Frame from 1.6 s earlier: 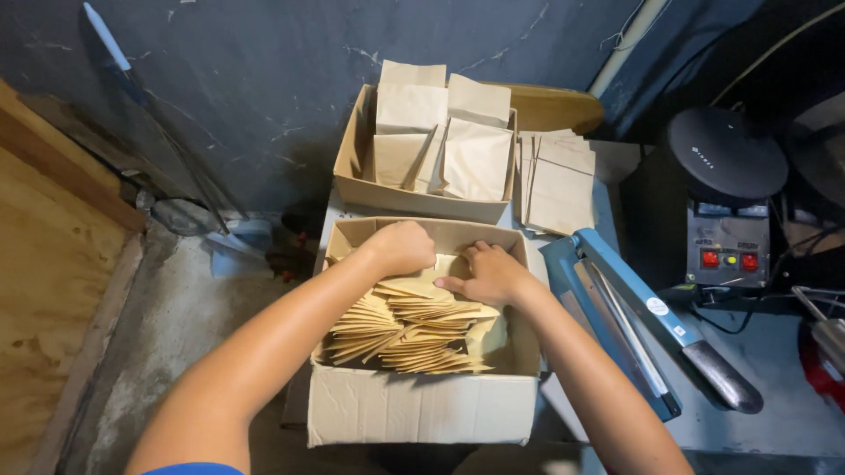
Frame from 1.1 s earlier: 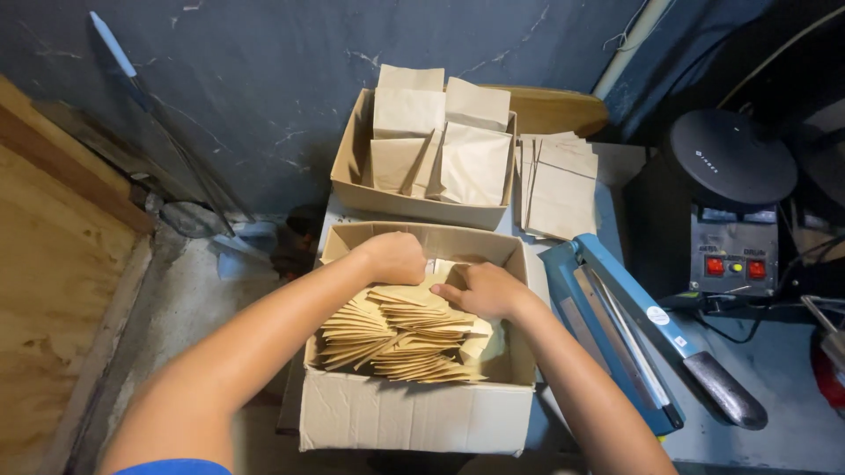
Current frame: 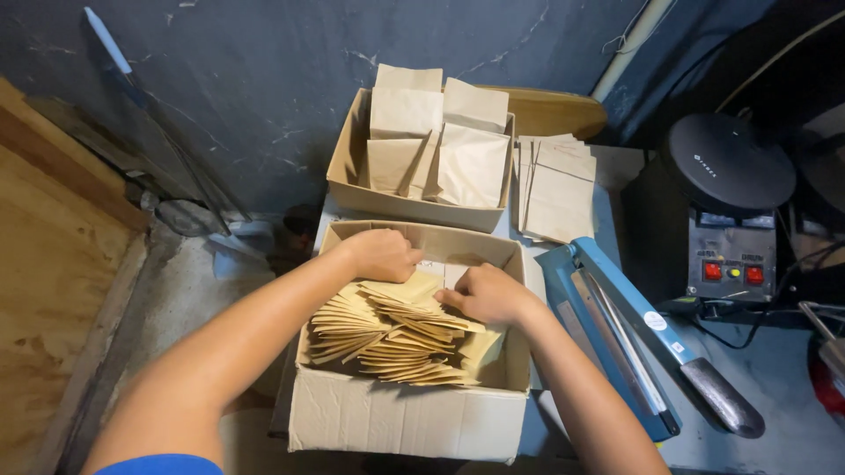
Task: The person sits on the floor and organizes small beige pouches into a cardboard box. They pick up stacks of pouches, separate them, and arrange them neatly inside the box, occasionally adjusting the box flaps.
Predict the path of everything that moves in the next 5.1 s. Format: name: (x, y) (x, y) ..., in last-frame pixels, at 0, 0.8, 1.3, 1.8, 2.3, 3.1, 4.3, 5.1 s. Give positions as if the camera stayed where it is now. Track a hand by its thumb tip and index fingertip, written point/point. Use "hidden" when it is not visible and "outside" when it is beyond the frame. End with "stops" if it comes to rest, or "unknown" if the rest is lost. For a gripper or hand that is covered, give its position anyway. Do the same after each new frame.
left hand: (404, 262)/(398, 265) (404, 264)/(394, 267) (415, 261)/(415, 258) (411, 263)/(413, 257) (410, 257)/(411, 254) (409, 233)/(401, 218) (491, 249)/(507, 236) (497, 266)/(509, 238)
right hand: (438, 296)/(455, 309) (444, 301)/(451, 303) (443, 290)/(447, 256) (446, 295)/(438, 293) (442, 259)/(443, 258) (425, 271)/(433, 265) (512, 317)/(532, 282) (512, 318)/(521, 286)

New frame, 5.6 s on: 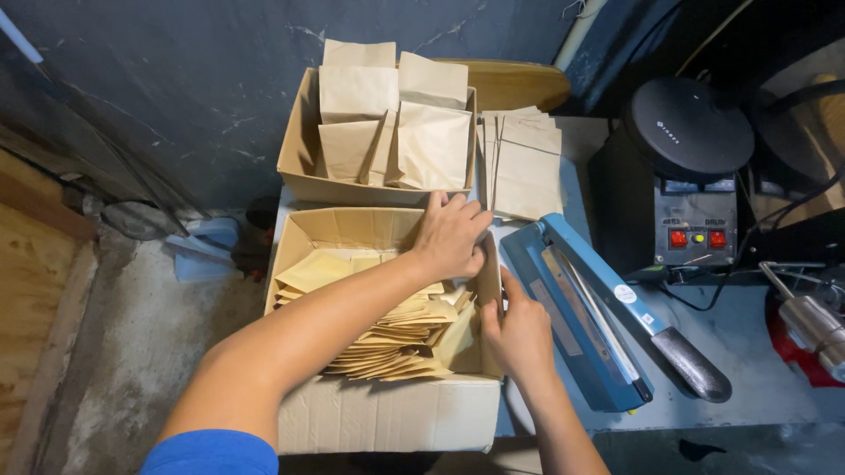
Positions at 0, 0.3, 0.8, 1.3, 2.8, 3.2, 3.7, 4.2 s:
white cardboard box with flaps: (385, 296) (384, 296) (384, 295) (385, 296) (372, 309) (374, 303) (372, 318) (383, 302)
stack of beige pouches: (420, 311) (420, 311) (420, 311) (420, 311) (393, 310) (388, 310) (392, 313) (392, 317)
left hand: (473, 251)/(483, 226) (470, 255)/(482, 228) (475, 255)/(484, 227) (477, 253)/(488, 225) (399, 323)/(360, 279) (400, 331)/(353, 292) (401, 335)/(361, 292) (391, 321)/(355, 279)
right hand: (493, 306)/(500, 271) (491, 307)/(499, 272) (476, 285)/(480, 259) (454, 279)/(450, 255) (438, 243)/(443, 239) (442, 237)/(445, 237) (493, 176)/(446, 191) (463, 203)/(471, 202)

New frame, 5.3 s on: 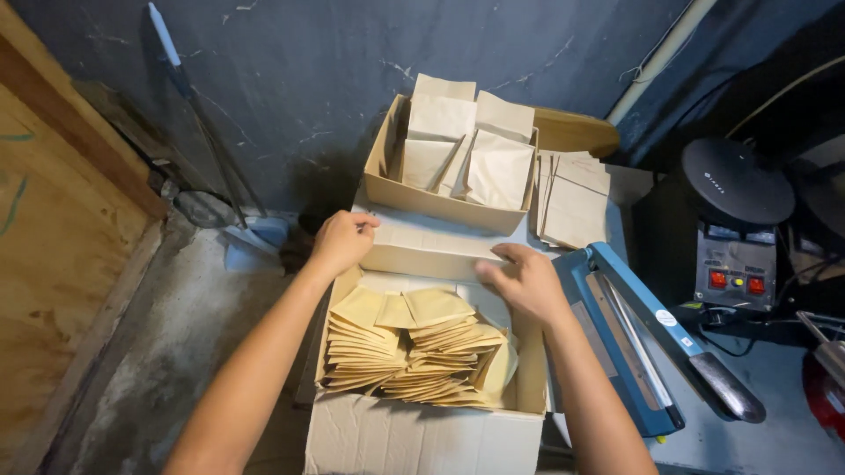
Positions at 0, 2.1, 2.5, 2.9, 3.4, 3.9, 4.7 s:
white cardboard box with flaps: (436, 330) (433, 279) stops
stack of beige pouches: (449, 325) (449, 325) (449, 325) (449, 325) (449, 325) (449, 325) (442, 282)
single beige pouch: (496, 369) (496, 369) (496, 369) (476, 297) (493, 318) (482, 286) hidden
right hand: (484, 267)/(495, 252) (530, 317)/(523, 285) (526, 317)/(521, 288) (496, 307)/(497, 302) (541, 344)/(526, 337) (505, 299)/(495, 297) (477, 307)/(457, 271)

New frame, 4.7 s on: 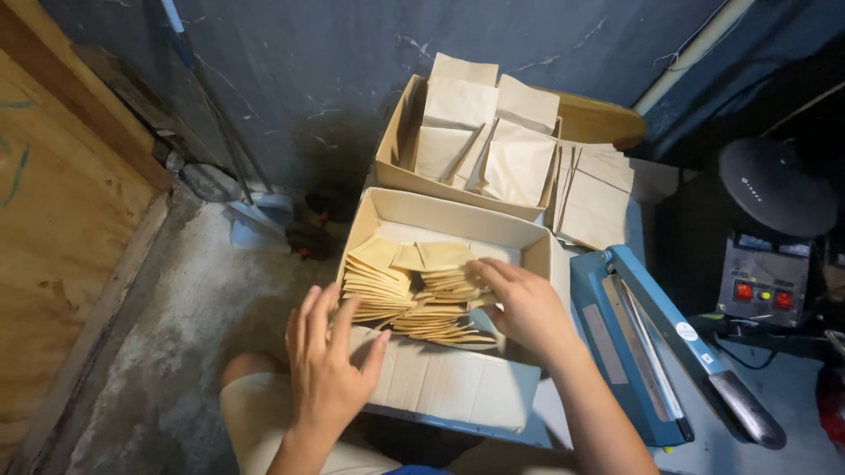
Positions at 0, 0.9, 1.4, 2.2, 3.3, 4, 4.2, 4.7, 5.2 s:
stack of beige pouches: (449, 277) (450, 245) (447, 246) (434, 257) (447, 271) (452, 268) (451, 268) (443, 281) (437, 283)
left hand: (385, 333)/(360, 300) (385, 341)/(334, 289) (385, 341)/(334, 291) (381, 340)/(332, 289) (376, 344)/(327, 291) (379, 341)/(330, 289) (380, 341)/(330, 289) (381, 342)/(331, 291) (375, 347)/(326, 296)
right hand: (484, 306)/(466, 269) (488, 269)/(483, 230) (499, 264)/(486, 240) (439, 262)/(425, 222) (469, 286)/(463, 270) (501, 278)/(454, 242) (459, 301)/(438, 241) (462, 310)/(438, 261) (491, 344)/(485, 325)

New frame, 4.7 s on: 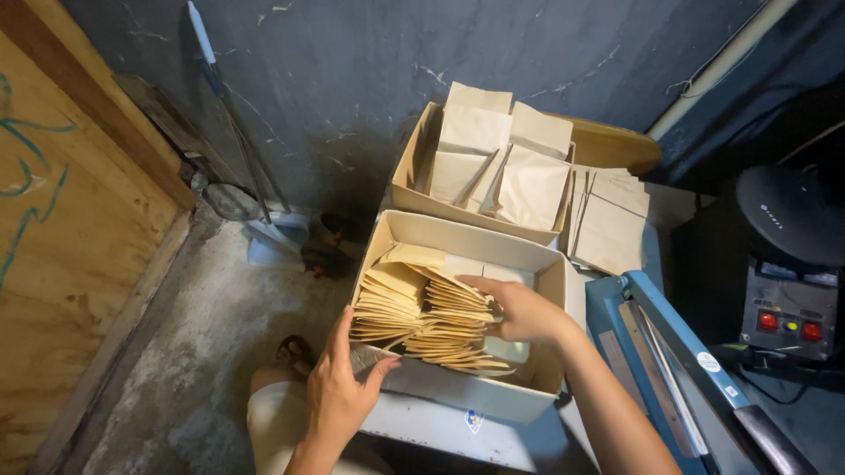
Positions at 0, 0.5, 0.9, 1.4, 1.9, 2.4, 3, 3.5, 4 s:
right hand: (477, 331)/(453, 281) (506, 366)/(500, 347) (507, 358)/(500, 349) (503, 362)/(500, 362) (506, 363)/(498, 357) (503, 363)/(500, 362) (503, 362)/(498, 361) (503, 363)/(497, 363) (508, 361)/(501, 356)

